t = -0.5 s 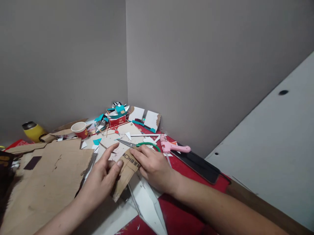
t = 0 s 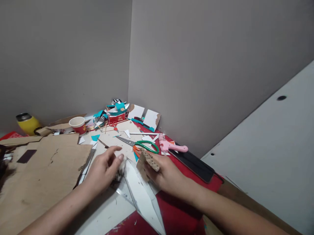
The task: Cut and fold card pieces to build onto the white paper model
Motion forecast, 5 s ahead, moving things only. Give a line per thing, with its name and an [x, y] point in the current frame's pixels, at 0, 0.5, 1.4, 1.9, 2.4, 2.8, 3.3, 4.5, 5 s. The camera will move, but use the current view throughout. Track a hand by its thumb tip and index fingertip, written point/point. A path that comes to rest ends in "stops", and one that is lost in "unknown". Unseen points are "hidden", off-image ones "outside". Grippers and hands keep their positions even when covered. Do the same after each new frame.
brown printed cardboard strip: [149, 161] [145, 185] [138, 198] [135, 182] [135, 180] [135, 179] [134, 175] [135, 180] [129, 173]
white paper boat model: [141, 194] [142, 198] [153, 204] [152, 194] [157, 214] [155, 208] [154, 208] outside [156, 219]
left hand: [122, 156]/[122, 149] [126, 175]/[129, 156] [138, 189]/[134, 183] [137, 199]/[127, 183] [140, 202]/[132, 186] [142, 201]/[134, 188] [136, 195]/[136, 177] [138, 203]/[137, 174] [132, 193]/[132, 167]
right hand: [145, 166]/[135, 161] [146, 183]/[136, 164] [150, 187]/[133, 166] [150, 181]/[138, 157] [148, 184]/[138, 170] [146, 183]/[140, 175] [146, 182]/[140, 173] [146, 191]/[140, 182] [138, 183]/[133, 173]

